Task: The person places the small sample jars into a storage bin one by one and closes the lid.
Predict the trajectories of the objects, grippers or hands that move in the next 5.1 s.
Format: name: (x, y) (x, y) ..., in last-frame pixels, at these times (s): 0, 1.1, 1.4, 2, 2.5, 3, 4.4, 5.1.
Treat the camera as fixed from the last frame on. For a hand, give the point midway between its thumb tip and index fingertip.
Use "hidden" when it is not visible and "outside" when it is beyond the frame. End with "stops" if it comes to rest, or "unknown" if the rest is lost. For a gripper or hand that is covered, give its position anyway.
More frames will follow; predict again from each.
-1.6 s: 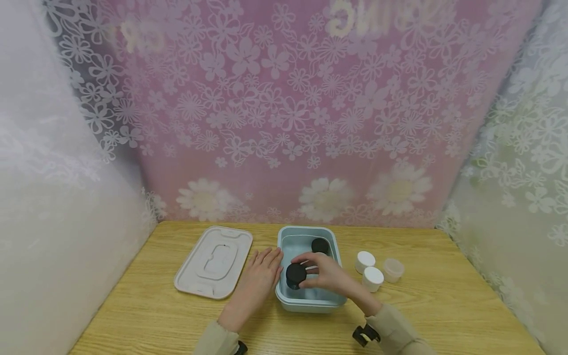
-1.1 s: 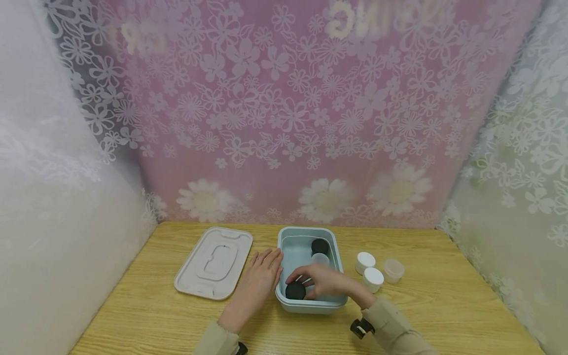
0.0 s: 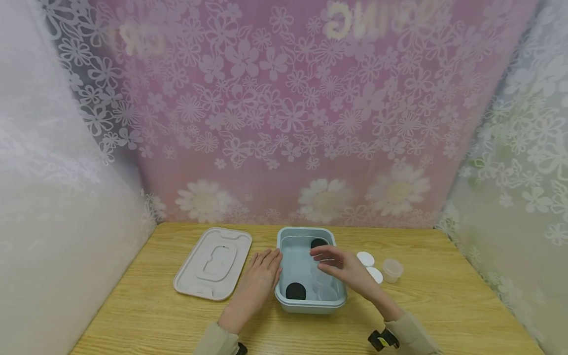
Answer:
small jar with white lid: (375, 276) (375, 276) (372, 280) (363, 280) (361, 263) (347, 256) (296, 267) (295, 274)
right hand: (320, 258) (381, 266) (378, 274) (368, 278) (365, 261) (351, 253) (301, 267) (300, 268)

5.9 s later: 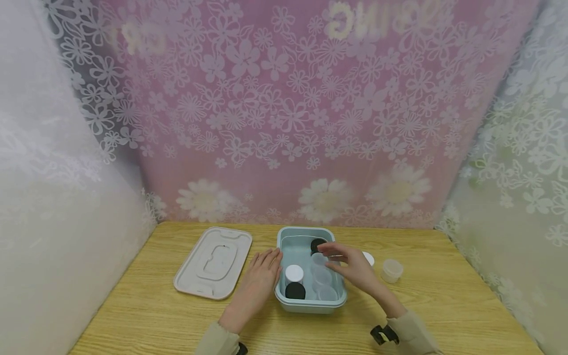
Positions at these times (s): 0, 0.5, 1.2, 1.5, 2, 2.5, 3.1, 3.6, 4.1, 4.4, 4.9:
small translucent jar: (391, 270) (391, 270) (391, 270) (392, 270) (386, 261) (372, 253) (340, 248) (317, 248) (302, 250) (300, 253) (296, 259)
right hand: (327, 255) (368, 245) (402, 259) (397, 264) (392, 257) (377, 249) (344, 246) (322, 246) (308, 248) (304, 251) (301, 257)

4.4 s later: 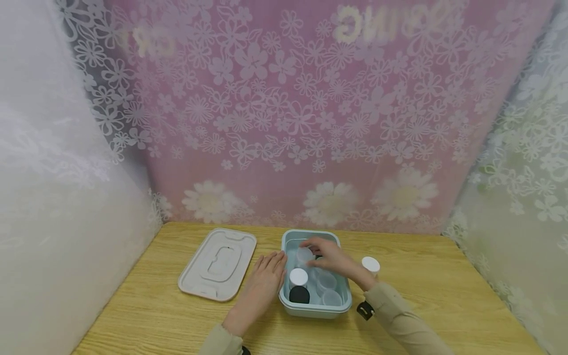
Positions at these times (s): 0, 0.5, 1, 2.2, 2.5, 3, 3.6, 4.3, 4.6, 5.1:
small jar with white lid: (370, 266) (370, 266) (370, 266) (370, 266) (370, 266) (369, 268) (360, 247) (328, 236) (315, 237) (306, 241)
right hand: (309, 254) (306, 260) (308, 255) (366, 248) (373, 255) (376, 264) (365, 243) (334, 232) (322, 234) (312, 240)

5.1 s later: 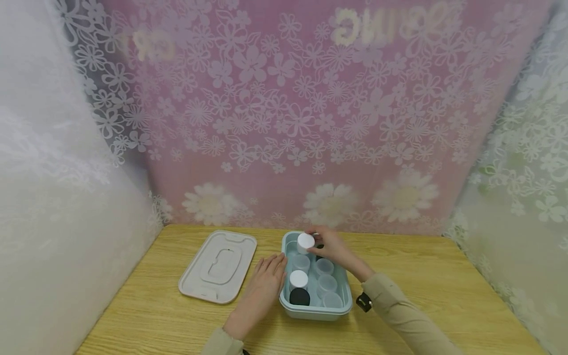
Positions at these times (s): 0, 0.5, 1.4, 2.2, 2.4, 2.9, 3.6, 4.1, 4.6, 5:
left hand: (292, 265) (292, 265) (292, 265) (292, 265) (292, 265) (291, 264) (244, 257) (198, 263) (188, 277) (189, 281)
right hand: (312, 241) (310, 246) (311, 249) (313, 253) (316, 247) (326, 234) (268, 258) (244, 280) (247, 291) (247, 291)

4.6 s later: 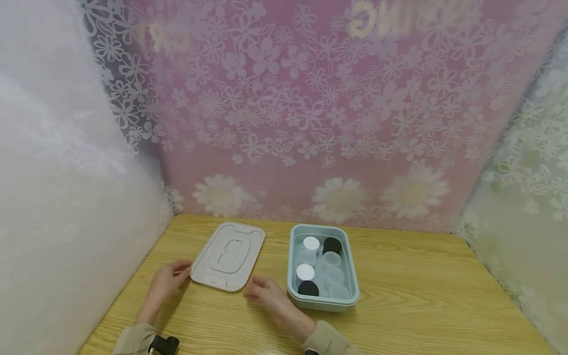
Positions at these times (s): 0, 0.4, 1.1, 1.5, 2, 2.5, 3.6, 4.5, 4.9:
white storage bin lid: (230, 255) (230, 256) (227, 243) (238, 235) (264, 230) (287, 233) (315, 223) (315, 215) (317, 216)
left hand: (198, 266) (199, 270) (195, 259) (205, 250) (228, 244) (252, 245) (283, 243) (282, 241) (284, 245)
right hand: (256, 281) (256, 281) (258, 266) (271, 252) (301, 236) (329, 230) (353, 222) (355, 218) (358, 219)

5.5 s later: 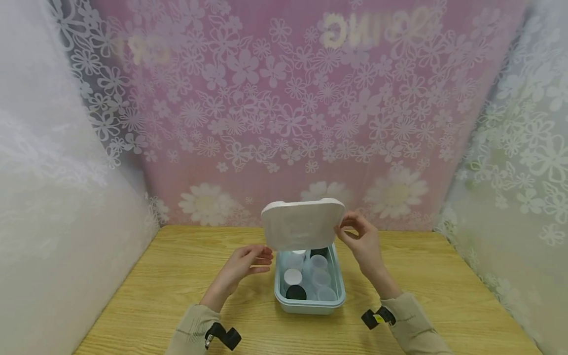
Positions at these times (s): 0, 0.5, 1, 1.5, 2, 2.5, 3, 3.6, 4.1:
white storage bin lid: (302, 225) (303, 241) (306, 243) (303, 245) (309, 249) (306, 256) (308, 260) (308, 262) hidden
left hand: (273, 249) (274, 243) (276, 237) (275, 235) (282, 244) (281, 251) (282, 256) (283, 258) unknown
right hand: (342, 224) (343, 235) (345, 236) (342, 237) (346, 244) (343, 253) (344, 255) (344, 258) unknown

